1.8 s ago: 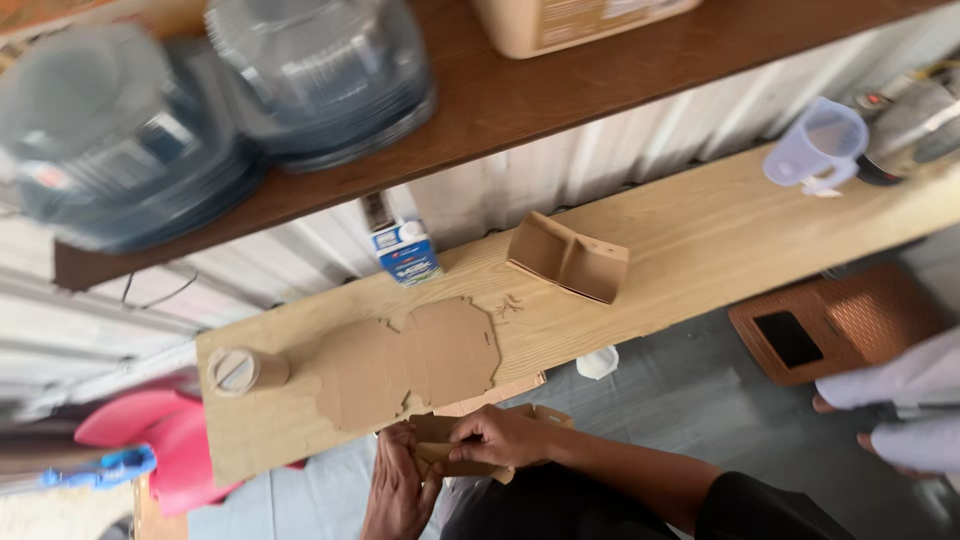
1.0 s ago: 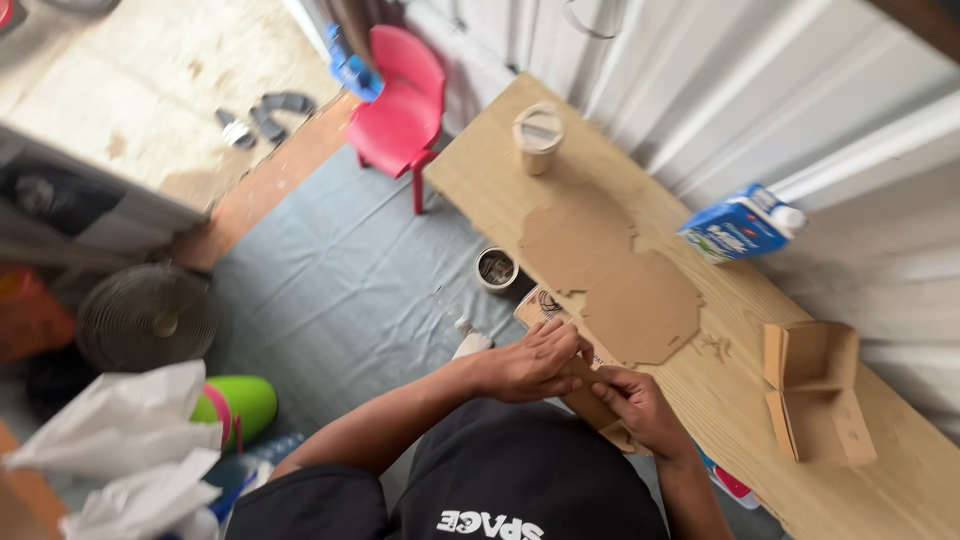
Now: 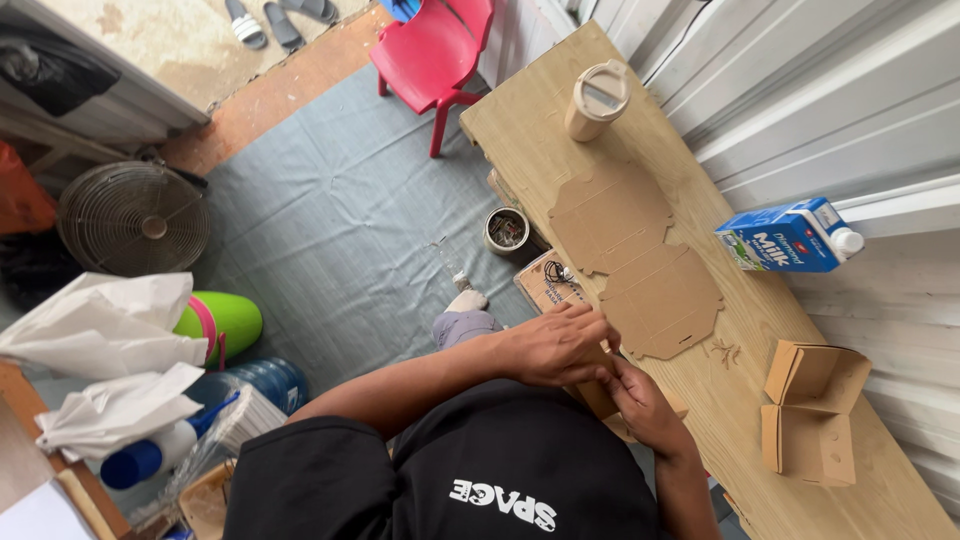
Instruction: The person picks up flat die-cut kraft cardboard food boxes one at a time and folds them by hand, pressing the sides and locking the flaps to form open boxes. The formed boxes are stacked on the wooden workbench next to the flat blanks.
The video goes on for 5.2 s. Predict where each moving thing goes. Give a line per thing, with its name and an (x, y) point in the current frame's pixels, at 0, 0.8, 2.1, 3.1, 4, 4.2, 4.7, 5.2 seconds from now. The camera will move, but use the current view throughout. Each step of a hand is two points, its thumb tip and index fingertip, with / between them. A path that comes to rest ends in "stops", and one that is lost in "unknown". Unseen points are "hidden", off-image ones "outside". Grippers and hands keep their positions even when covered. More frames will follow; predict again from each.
folded kraft cardboard box: (603, 396) (609, 341) (599, 260) (551, 281) (741, 394) (758, 376) (736, 378) (736, 402)
left hand: (604, 376)/(611, 346) (601, 387)/(602, 356) (546, 292)/(543, 276) (513, 304)/(540, 219) (471, 243)/(504, 256) (466, 243)/(498, 255) (430, 244)/(467, 253) (458, 257)/(483, 261)
right hand: (607, 374)/(592, 362) (629, 365)/(627, 341) (595, 299)/(607, 270) (552, 328)/(549, 299) (726, 409)/(731, 395) (752, 380)/(741, 373) (699, 392)/(759, 380) (671, 423)/(689, 408)

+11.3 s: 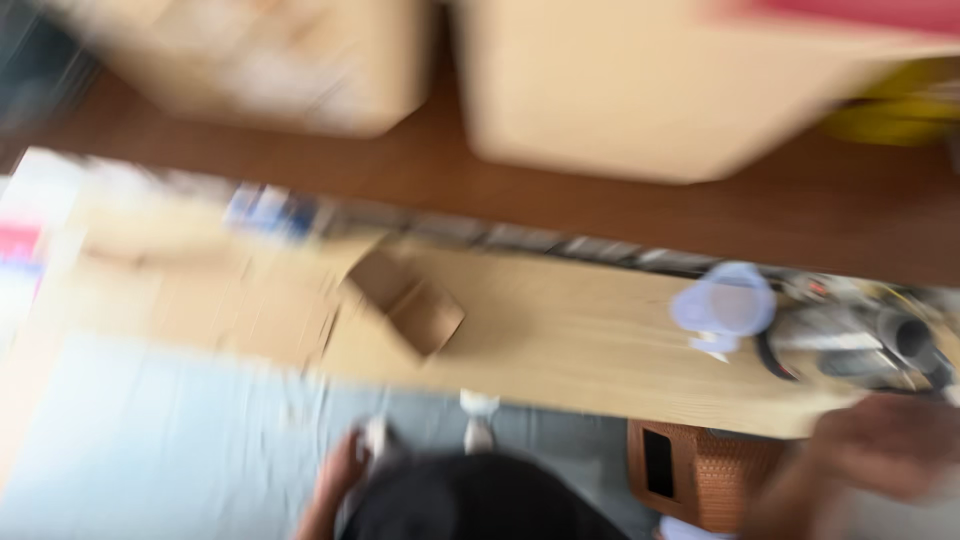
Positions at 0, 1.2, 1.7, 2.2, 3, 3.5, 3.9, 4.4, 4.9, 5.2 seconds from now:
die-cut kraft box blank: (225, 300) (237, 314) (230, 310) (215, 306) (158, 327) (154, 322) (159, 315) (149, 308) (118, 317) (110, 316)
left hand: (387, 423)/(376, 399) (168, 301)/(129, 283) (162, 301)/(127, 285) (136, 285)/(146, 279) (117, 349)/(136, 337) (115, 351)/(131, 342) (112, 376)/(115, 373) (106, 357)/(114, 358) (36, 352)/(52, 352) (12, 348)/(26, 349)
right hand: (820, 370)/(834, 373) (341, 353)/(338, 344) (339, 364)/(333, 350) (319, 349)/(312, 335) (143, 352)/(134, 334) (129, 352)/(126, 333) (115, 369)/(121, 360) (101, 369)/(113, 364) (307, 331)/(311, 331) (368, 320)/(365, 317)

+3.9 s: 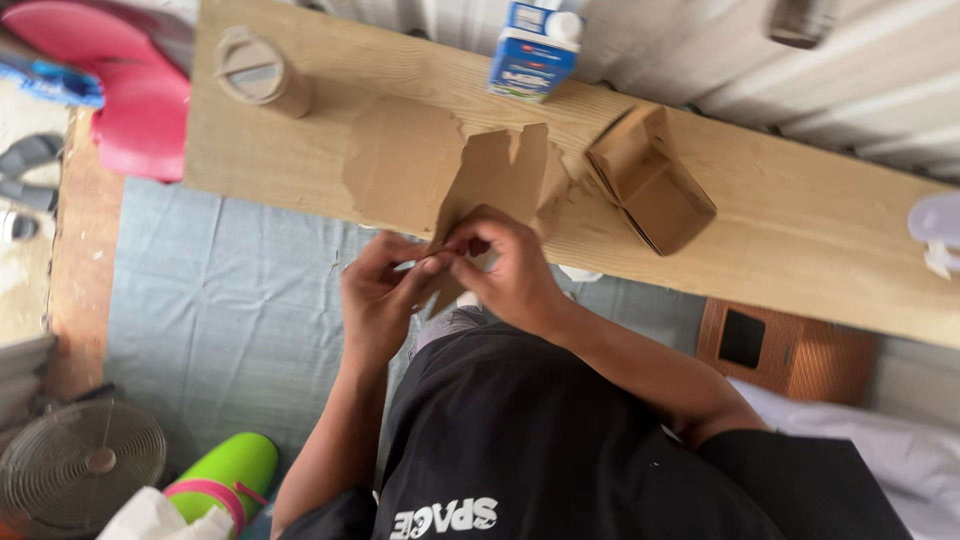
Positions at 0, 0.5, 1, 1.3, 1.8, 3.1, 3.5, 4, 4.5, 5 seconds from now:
die-cut kraft box blank: (492, 195) (484, 186) (419, 188) (404, 184) (426, 210) (412, 172) (411, 151) (453, 164) (444, 171) (467, 173)
left hand: (433, 261)/(431, 257) (424, 239)/(427, 239) (337, 225)/(346, 223) (307, 217)/(317, 218) (309, 199)/(320, 201) (452, 212)/(464, 191) (437, 202)/(459, 197) (473, 232)/(467, 223) (475, 232)/(469, 221) (452, 239)/(463, 219)
right hand: (447, 256)/(453, 246) (444, 257)/(456, 252) (556, 211)/(558, 211) (594, 199)/(586, 194) (572, 192)/(553, 185) (485, 223)/(484, 217) (500, 226)/(514, 183) (512, 208)/(511, 193) (494, 210)/(518, 168) (481, 237)/(499, 237)

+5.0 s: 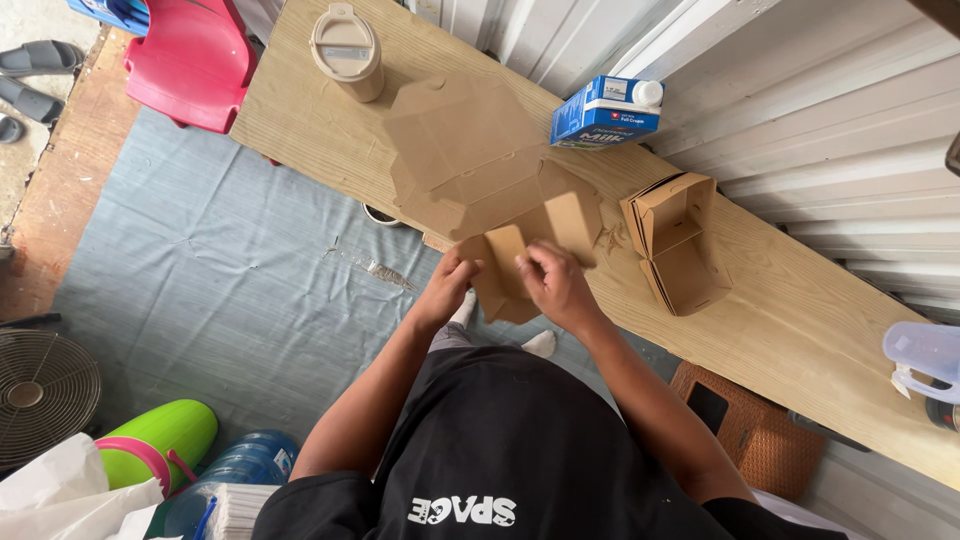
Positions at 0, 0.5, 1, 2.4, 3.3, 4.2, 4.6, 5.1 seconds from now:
die-cut kraft box blank: (518, 195) (592, 193) (648, 257) (867, 496) (854, 453) (712, 367) (702, 397) (692, 394)
left hand: (485, 253)/(499, 237) (471, 228)/(475, 220) (549, 373)/(548, 331) (756, 445)/(758, 435) (763, 445)/(759, 428) (702, 438)/(724, 401) (660, 446)/(699, 449) (654, 449)/(676, 447)
right hand: (517, 259)/(532, 262) (612, 241)/(610, 237) (612, 339)/(607, 315) (753, 455)/(749, 441) (760, 449)/(758, 424) (664, 452)/(656, 436) (663, 453)/(644, 431) (655, 447)/(630, 431)

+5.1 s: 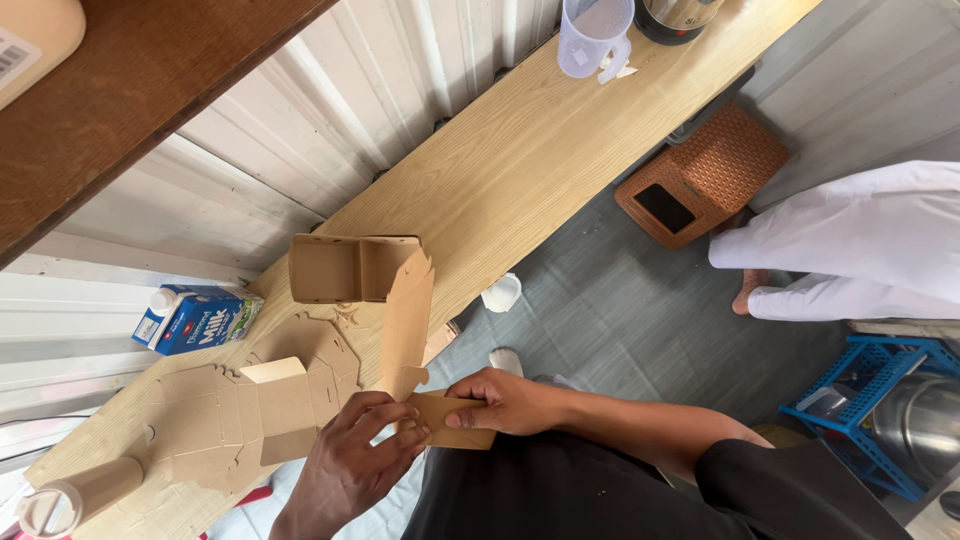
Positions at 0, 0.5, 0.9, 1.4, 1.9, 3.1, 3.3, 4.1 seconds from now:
die-cut kraft box blank: (417, 368) (362, 403) (322, 437) (290, 474) (245, 494) (332, 449) (334, 500) (286, 492)
left hand: (423, 446)/(422, 431) (372, 464)/(370, 452) (323, 509)/(321, 491) outside/(275, 532) outside (240, 498)/(288, 450) outside/(246, 480) outside/(230, 524)
right hand: (451, 423)/(446, 424) (402, 451)/(395, 441) (359, 489)/(355, 474) (315, 522)/(316, 508) outside outside outside/(305, 530) (289, 522)/(301, 519)

